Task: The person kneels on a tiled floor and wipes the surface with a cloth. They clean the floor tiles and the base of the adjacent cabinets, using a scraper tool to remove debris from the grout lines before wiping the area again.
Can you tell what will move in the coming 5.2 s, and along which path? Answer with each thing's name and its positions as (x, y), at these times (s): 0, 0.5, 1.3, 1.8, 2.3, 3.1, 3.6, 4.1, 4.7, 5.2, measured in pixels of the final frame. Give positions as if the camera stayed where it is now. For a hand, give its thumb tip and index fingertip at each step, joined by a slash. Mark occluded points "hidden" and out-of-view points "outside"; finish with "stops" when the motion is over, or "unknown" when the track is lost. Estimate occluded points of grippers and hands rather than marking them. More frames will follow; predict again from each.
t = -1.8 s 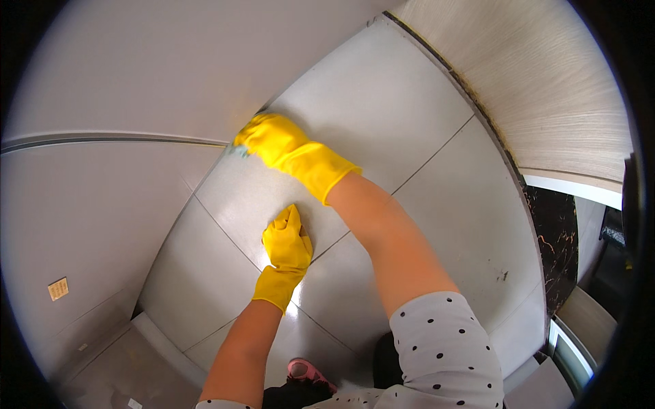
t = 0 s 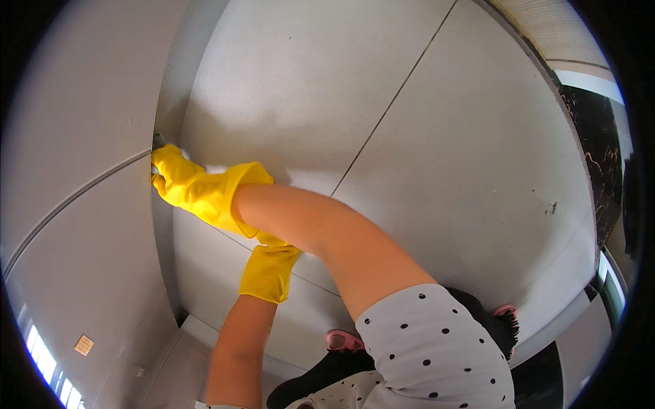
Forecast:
light green cleaning cloth: (160, 148) (155, 152) (166, 149) (153, 178) (156, 205) (163, 174) (167, 119) (153, 106) (157, 203) (156, 248)
left hand: (280, 192)/(275, 179) (290, 188)/(280, 174) (254, 242)/(254, 229) (262, 245)/(259, 232) (266, 252)/(261, 243) (269, 251)/(261, 242) (273, 247)/(266, 243) (270, 248)/(262, 240) (257, 264)/(247, 253) (256, 276)/(248, 267)
right hand: (144, 170)/(144, 149) (148, 167)/(153, 148) (160, 139)/(168, 124) (143, 200)/(149, 181) (145, 222)/(145, 203) (156, 164)/(160, 150) (160, 116)/(172, 95) (140, 155)/(151, 138) (149, 208)/(155, 184) (147, 251)/(145, 238)

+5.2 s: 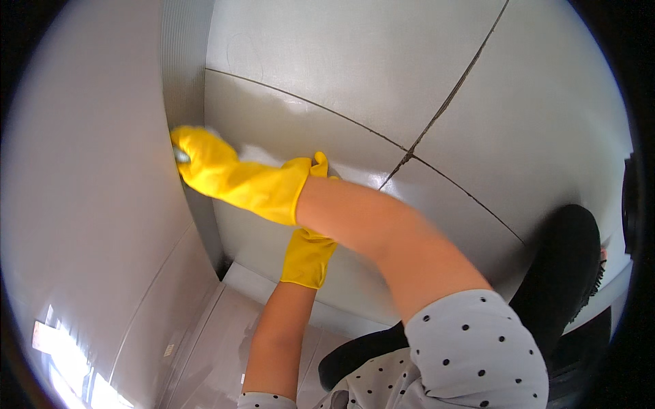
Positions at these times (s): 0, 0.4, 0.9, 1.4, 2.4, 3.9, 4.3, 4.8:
light green cleaning cloth: (182, 155) (187, 176) (181, 101) (203, 187) (230, 202) hidden hidden hidden
left hand: (345, 183)/(332, 167) (339, 184)/(327, 167) (336, 178)/(326, 163) (330, 178)/(318, 158) (310, 218)/(297, 208) (303, 209)/(287, 198) (297, 201)/(285, 191) (599, 244)/(599, 208)
right hand: (167, 161)/(166, 141) (171, 183)/(173, 165) (166, 115)/(169, 97) (183, 189)/(186, 174) (207, 193)/(205, 184) unknown

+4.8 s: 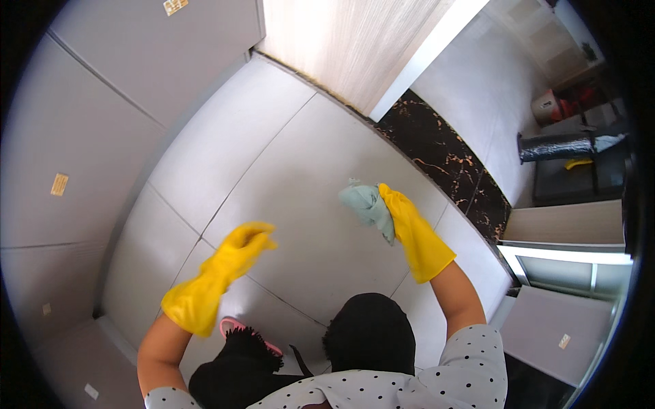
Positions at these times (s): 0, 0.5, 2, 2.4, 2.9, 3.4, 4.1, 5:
light green cleaning cloth: (367, 207) (339, 240) (165, 221) (124, 227) (163, 143) (145, 178) (121, 241) (197, 148)
left hand: (265, 237)/(270, 229) (341, 228)/(326, 217) (160, 262)/(162, 257) (188, 263)/(176, 244) (185, 268)/(171, 250) (188, 258)/(177, 246) (189, 265)/(176, 248) (207, 194)/(199, 172)
right hand: (380, 192)/(366, 196) (347, 219)/(333, 218) (161, 210)/(160, 211) (129, 218)/(127, 217) (169, 135)/(165, 135) (149, 171)/(149, 169) (129, 217)/(128, 213) (196, 146)/(209, 143)

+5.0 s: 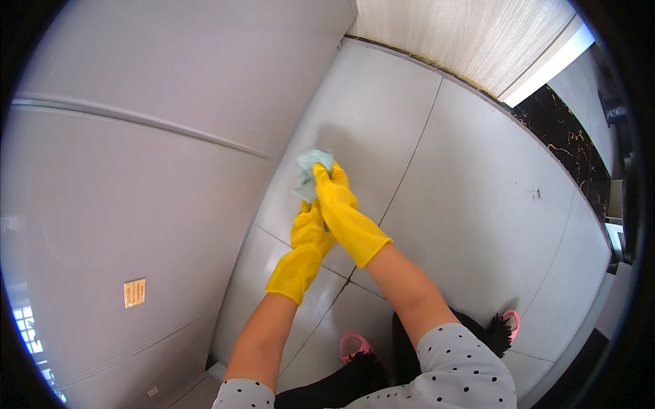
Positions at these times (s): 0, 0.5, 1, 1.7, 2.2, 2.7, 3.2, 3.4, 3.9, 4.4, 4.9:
light green cleaning cloth: (312, 173) (310, 97) (253, 127) (312, 139) (370, 172) (368, 168) (369, 165) (367, 162) (326, 133) (290, 104) (284, 114)
left hand: (336, 224)/(320, 200) (340, 214)/(329, 192) (340, 206)/(332, 188) (331, 213)/(323, 193) (330, 204)/(327, 186) (304, 203)/(301, 190) (313, 275)/(300, 252) (308, 263)/(298, 239) (316, 167)/(316, 155) (316, 181)/(319, 166) (317, 187)/(318, 175)
right hand: (312, 171)/(323, 162) (313, 97)/(313, 91) (248, 120)/(252, 123) (310, 120)/(320, 120) (377, 181)/(373, 158) (372, 179)/(368, 158) (363, 185)/(360, 171) (363, 181)/(360, 165) (325, 133)/(331, 130) (288, 101)/(299, 90) (282, 113)/(291, 102)

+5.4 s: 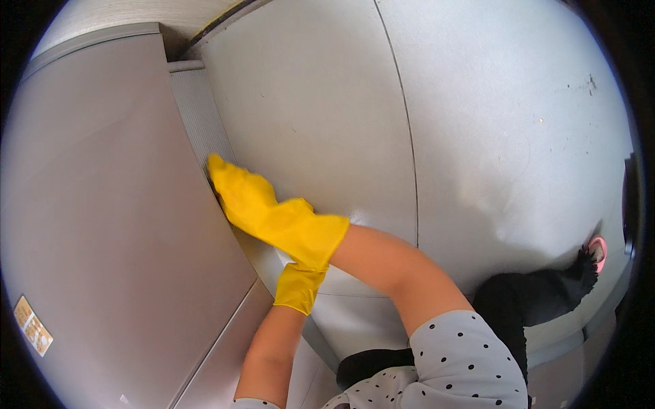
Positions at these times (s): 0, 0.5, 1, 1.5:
light green cleaning cloth: (210, 153) (200, 124) hidden hidden
right hand: (214, 179)/(210, 153) (199, 119)/(186, 100) (272, 154)/(255, 145) (244, 94)/(235, 94)

